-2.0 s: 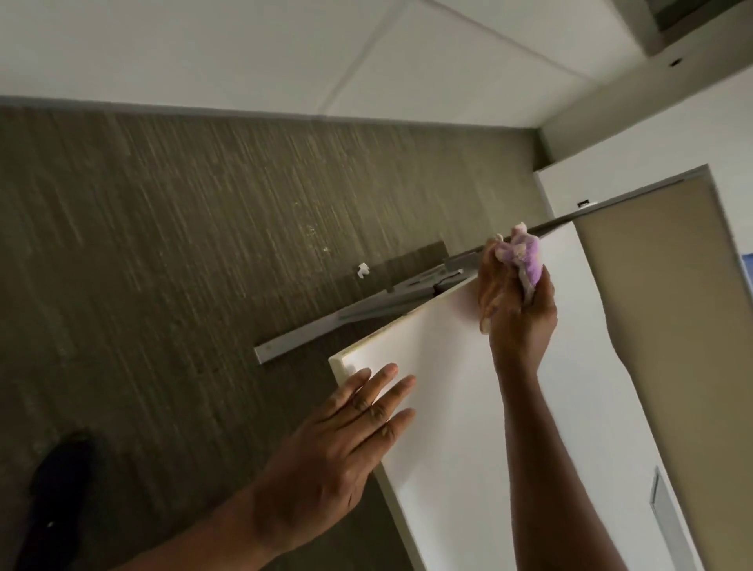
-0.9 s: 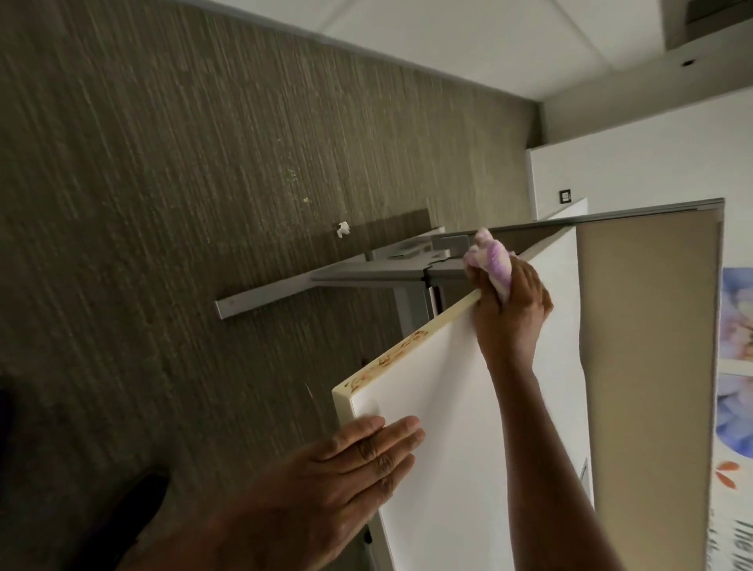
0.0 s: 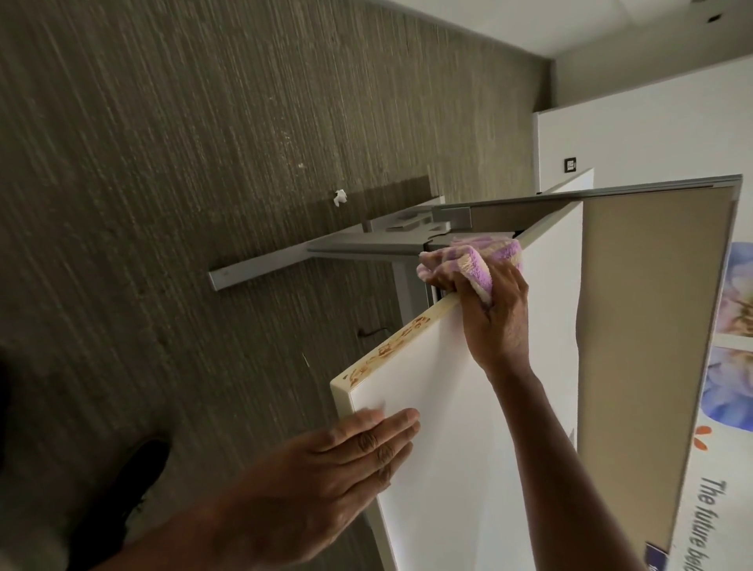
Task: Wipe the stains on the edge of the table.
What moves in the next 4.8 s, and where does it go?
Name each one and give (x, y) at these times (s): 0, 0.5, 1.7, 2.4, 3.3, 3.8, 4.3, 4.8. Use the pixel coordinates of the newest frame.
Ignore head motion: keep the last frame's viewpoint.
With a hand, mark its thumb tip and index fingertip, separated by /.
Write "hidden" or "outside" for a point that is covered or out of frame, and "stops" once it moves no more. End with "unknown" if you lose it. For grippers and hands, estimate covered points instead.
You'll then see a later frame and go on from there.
pink and cream zigzag rag: (468, 264) (441, 279) (367, 335) (353, 347) (376, 336) (372, 339) (431, 292) (468, 277)
left hand: (378, 477)/(403, 427) (375, 468)/(406, 421) (382, 478)/(391, 421) (376, 497)/(383, 442) (364, 492)/(381, 440) (366, 495)/(382, 441) (365, 490)/(375, 438) (379, 503)/(379, 447)
right hand: (465, 269)/(457, 267) (438, 294)/(433, 283) (376, 373)/(360, 340) (357, 377)/(342, 348) (413, 352)/(385, 321) (384, 363)/(367, 332) (432, 306)/(430, 286) (475, 276)/(450, 273)

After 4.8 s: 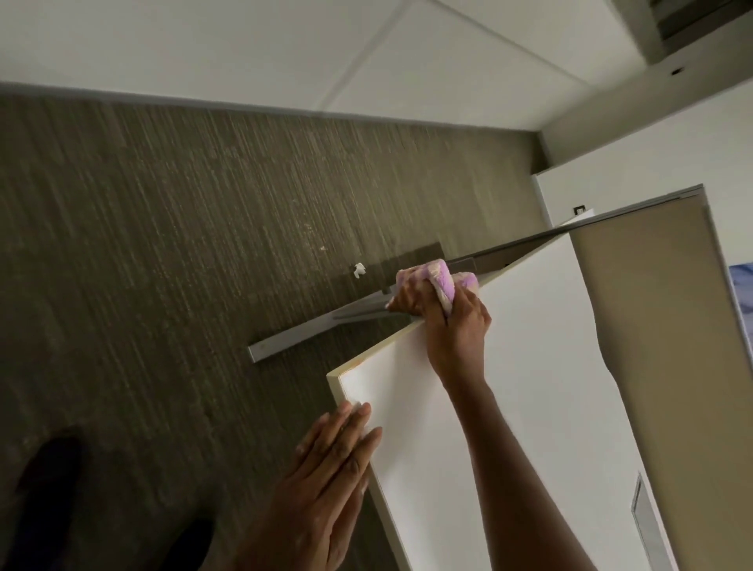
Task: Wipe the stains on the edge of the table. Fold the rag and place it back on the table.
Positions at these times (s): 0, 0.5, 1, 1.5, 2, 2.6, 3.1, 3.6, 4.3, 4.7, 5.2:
pink and cream zigzag rag: (432, 286) (362, 331) (362, 316) (439, 300) (489, 324) (598, 370) (614, 389) (614, 400) (636, 341) (640, 356) (614, 356)
left hand: (373, 474)/(374, 433) (299, 410)/(304, 371) (317, 365)/(331, 364) (502, 369)/(425, 298) (485, 295)/(473, 273) (708, 300)/(642, 294) (679, 319)/(643, 328) (653, 342)/(627, 352) (637, 350)/(616, 294) (623, 313)/(610, 327) (614, 327)/(603, 321)
right hand: (429, 279)/(423, 289) (364, 346)/(356, 321) (383, 326)/(372, 311) (407, 312)/(412, 279) (528, 354)/(503, 291) (658, 378)/(564, 356) (662, 396)/(595, 388) (638, 400)/(615, 401) (664, 368)/(646, 366) (688, 387)/(664, 371) (631, 367)/(624, 372)

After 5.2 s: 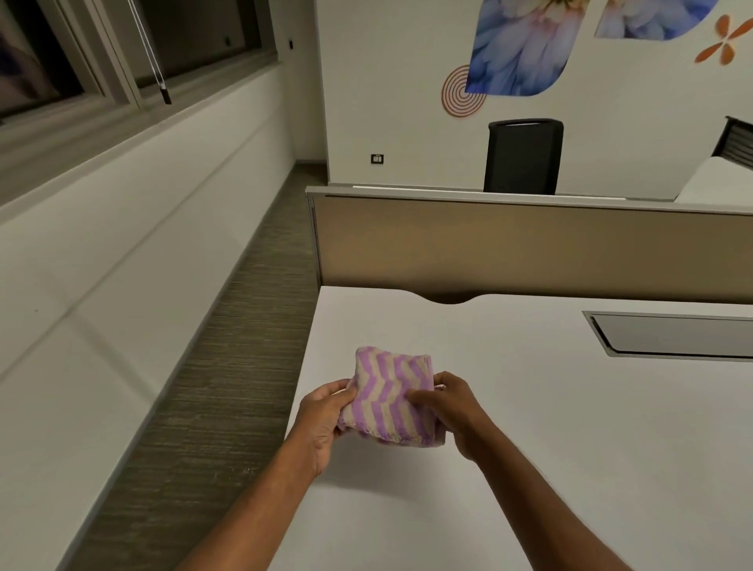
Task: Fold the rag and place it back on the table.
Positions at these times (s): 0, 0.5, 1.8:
pink and cream zigzag rag: (392, 397) (393, 353) (386, 335)
left hand: (361, 388)/(358, 385) (363, 359)/(366, 364) (375, 348)/(363, 314)
right hand: (407, 390)/(417, 385) (411, 339)/(411, 333) (402, 325)/(410, 310)

